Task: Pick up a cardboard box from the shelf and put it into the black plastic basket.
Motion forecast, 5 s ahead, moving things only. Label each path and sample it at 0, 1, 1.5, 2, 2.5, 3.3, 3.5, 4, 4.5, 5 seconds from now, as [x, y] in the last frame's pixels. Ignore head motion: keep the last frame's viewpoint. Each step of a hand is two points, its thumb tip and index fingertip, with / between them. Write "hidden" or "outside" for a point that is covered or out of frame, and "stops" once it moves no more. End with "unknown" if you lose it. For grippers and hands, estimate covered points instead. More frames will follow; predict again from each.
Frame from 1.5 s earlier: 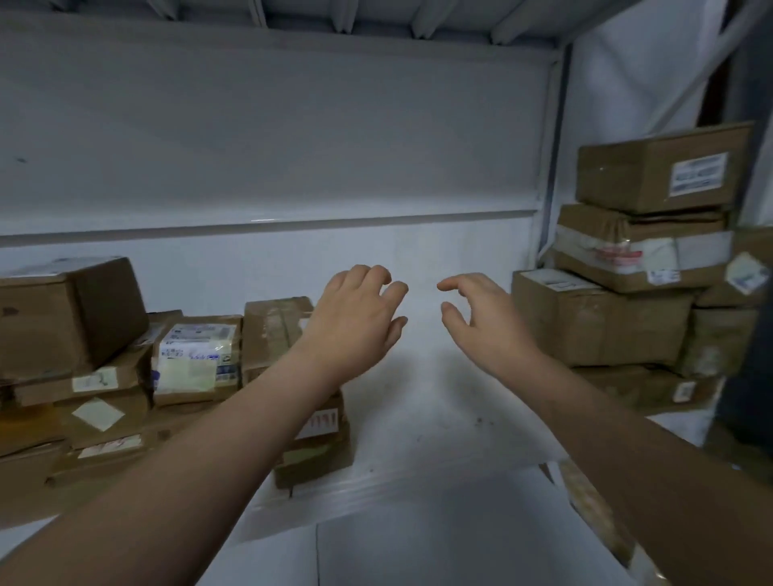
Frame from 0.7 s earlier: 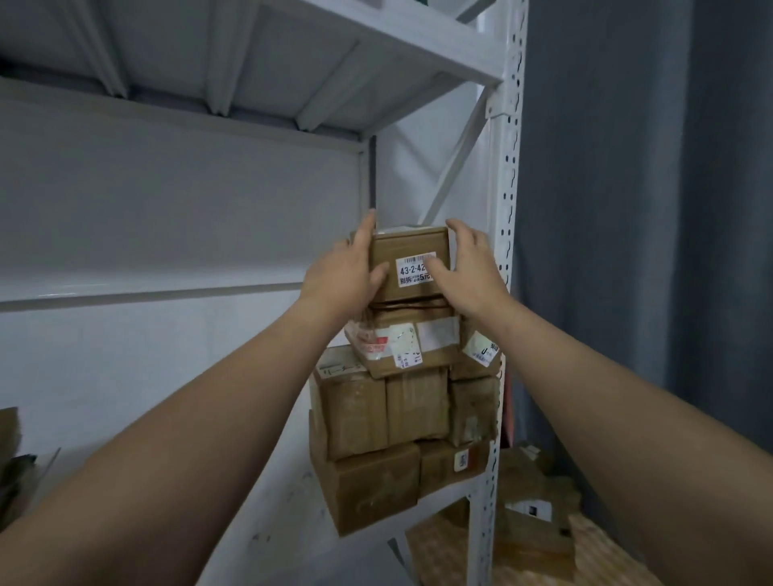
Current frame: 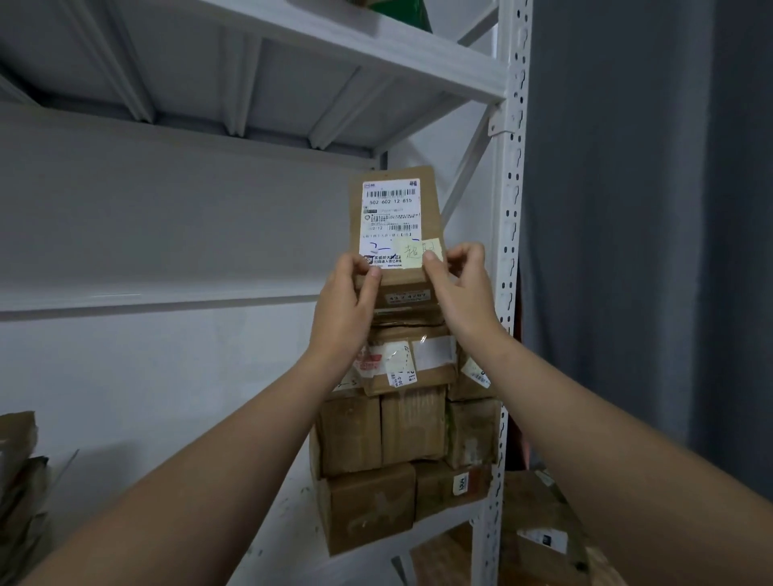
cardboard box labeled 502-602: [396, 239] [199, 452] outside outside outside outside outside outside outside hidden
left hand: [377, 265]/[374, 270] [188, 500]/[162, 454] outside outside outside outside outside outside outside [337, 527]/[346, 466]
right hand: [428, 257]/[444, 260] [237, 521]/[346, 424] outside unknown

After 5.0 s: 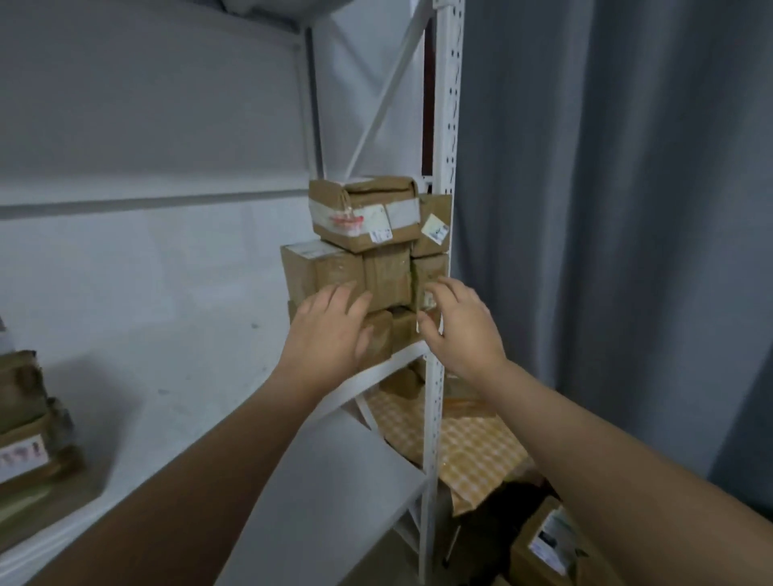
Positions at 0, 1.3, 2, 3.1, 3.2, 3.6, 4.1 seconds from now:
crumpled cardboard box with white and red tape: [365, 213] [378, 151] [295, 207] [167, 373] [156, 401] [143, 403] [171, 401]
left hand: [369, 323]/[365, 287] [349, 194]/[340, 195] [249, 256]/[223, 226] [138, 440]/[145, 389] [134, 453]/[141, 403] [153, 435]/[156, 396] [277, 348]/[272, 322]
right hand: [420, 310]/[424, 282] [406, 187]/[425, 178] [328, 258]/[345, 209] [205, 395]/[194, 362] [195, 411]/[182, 379] [194, 404]/[188, 366] [326, 323]/[318, 311]

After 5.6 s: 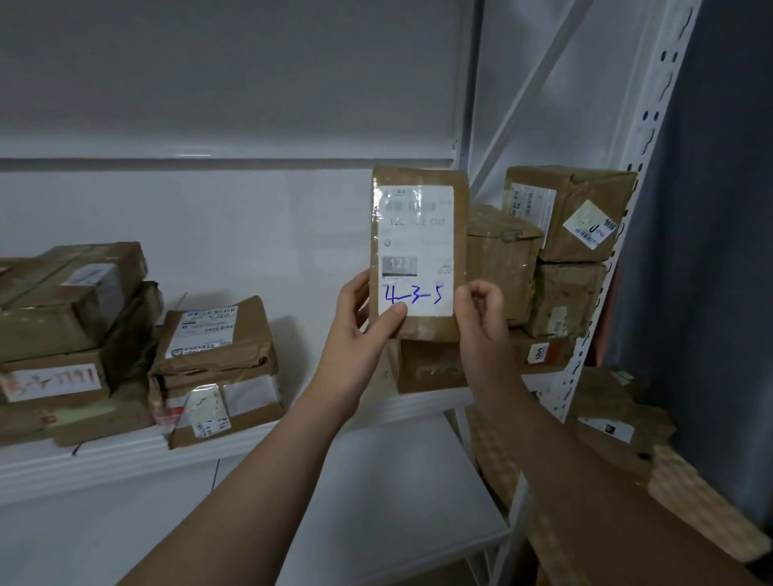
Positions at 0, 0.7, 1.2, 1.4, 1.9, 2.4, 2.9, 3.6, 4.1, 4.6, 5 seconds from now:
cardboard box marked 4-3-5: [419, 254] [304, 299] [246, 268] [197, 250] [186, 293] [175, 290] stops
cardboard box labeled 150, marked 2-1-5: [501, 263] [501, 263] [501, 263] [501, 263] [501, 263] [501, 263] [501, 263] [468, 258] [449, 255] [412, 238] [404, 250]
left hand: [407, 306]/[383, 269] [289, 383]/[249, 324] [230, 372]/[170, 275] [168, 333]/[136, 265] [123, 295]/[128, 270] [118, 300]/[125, 267] [204, 304]/[208, 271] [430, 293]/[429, 267] [414, 291]/[410, 273] [379, 266]/[358, 248] [353, 296]/[326, 236]
right hand: [455, 286]/[455, 285] [334, 322]/[332, 294] [253, 329]/[268, 277] [203, 290]/[216, 252] [170, 289]/[173, 251] [158, 297]/[179, 241] [280, 311]/[279, 286] [452, 247]/[488, 209] [431, 244]/[456, 221] [430, 233]/[455, 236] [425, 326]/[437, 267]

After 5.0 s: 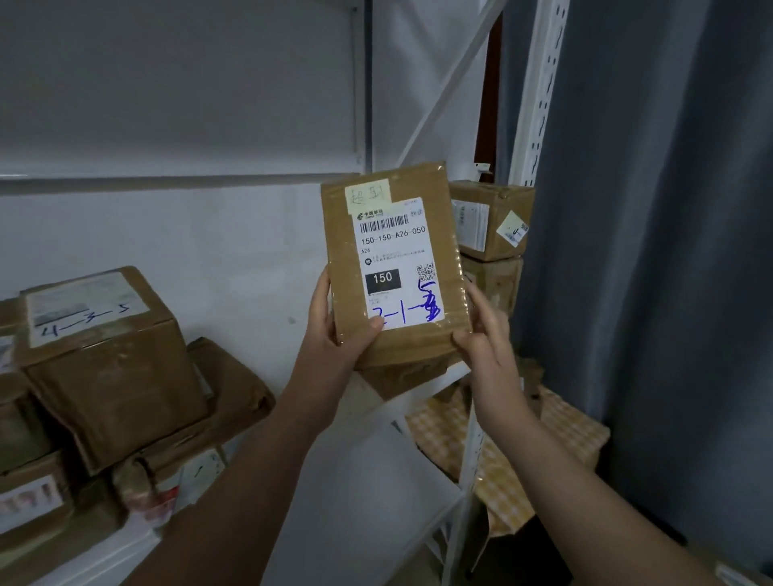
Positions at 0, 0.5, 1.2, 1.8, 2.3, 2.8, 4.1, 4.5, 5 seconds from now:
cardboard box labeled 150, marked 2-1-5: [394, 266] [405, 331] [559, 475] outside outside outside outside stops
left hand: [385, 317]/[342, 263] [382, 398]/[348, 340] [540, 531]/[513, 461] outside outside outside outside outside outside
right hand: [454, 330]/[461, 279] [455, 365]/[470, 331] [637, 545]/[648, 509] outside outside outside outside outside outside

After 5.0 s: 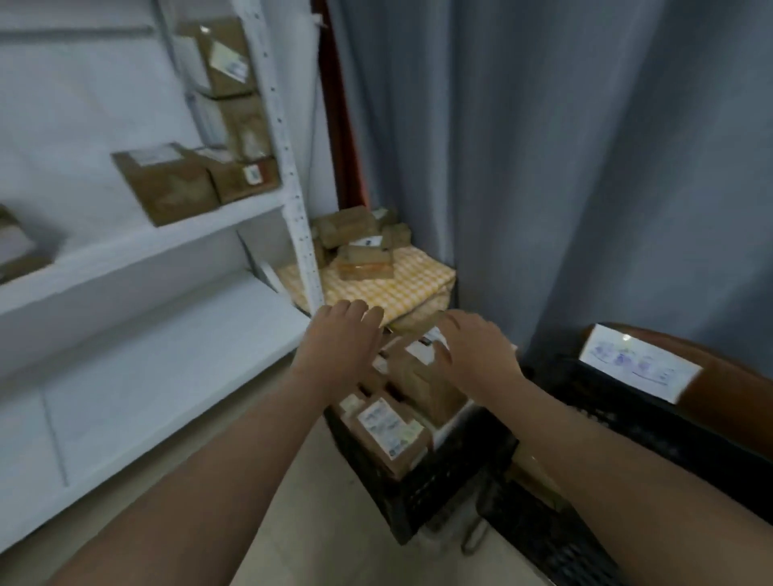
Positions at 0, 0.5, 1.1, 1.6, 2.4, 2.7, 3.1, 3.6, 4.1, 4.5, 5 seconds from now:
cardboard box labeled 070, marked 2-2-2: [165, 184] [165, 184] [164, 172] [146, 176] [134, 151] [130, 156] [123, 164] [139, 208] [259, 287] [449, 362] [623, 443]
left hand: [379, 331]/[378, 309] [87, 225]/[87, 207] [161, 183]/[150, 158] [134, 184]/[131, 186] [85, 154]/[64, 133] [82, 160]/[63, 140] [76, 166]/[60, 150] [82, 212]/[64, 193] [204, 291]/[195, 267] [398, 360]/[399, 330] [597, 433]/[584, 400]
right hand: [436, 337]/[435, 320] [199, 230]/[196, 216] [182, 171]/[193, 155] [161, 176]/[171, 164] [152, 153]/[157, 132] [153, 157]/[153, 134] [148, 161]/[147, 139] [138, 207]/[154, 185] [242, 300]/[280, 275] [449, 392]/[493, 368] [665, 473]/[699, 454]

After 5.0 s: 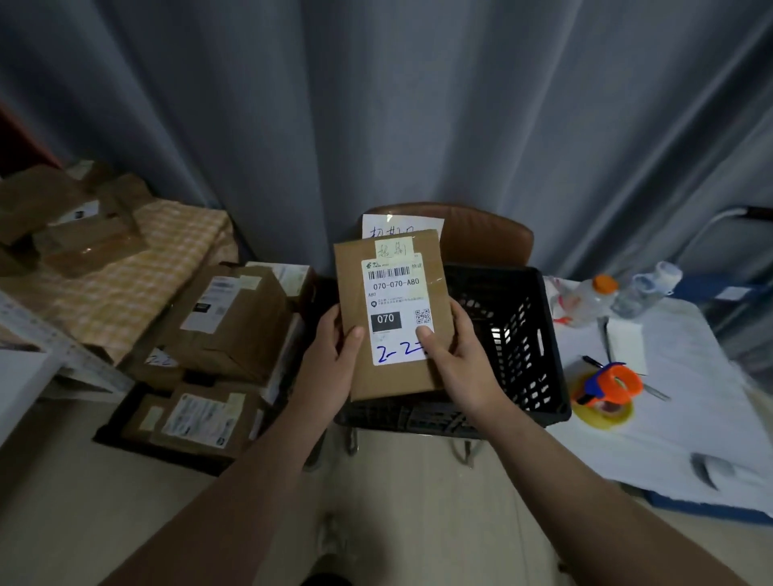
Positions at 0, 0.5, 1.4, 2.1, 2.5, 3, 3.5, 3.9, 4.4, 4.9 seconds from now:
cardboard box labeled 070, marked 2-2-2: [394, 314] [428, 317] [427, 342] [421, 345] [421, 345] hidden hidden hidden hidden hidden
left hand: [362, 322]/[347, 297] [402, 305]/[398, 291] [382, 352]/[386, 333] [381, 324]/[384, 314] [326, 288]/[318, 270] outside unknown
right hand: [418, 327]/[438, 296] [433, 309]/[456, 297] [430, 343]/[449, 320] [432, 323]/[435, 314] [380, 282]/[373, 263] outside outside outside outside outside

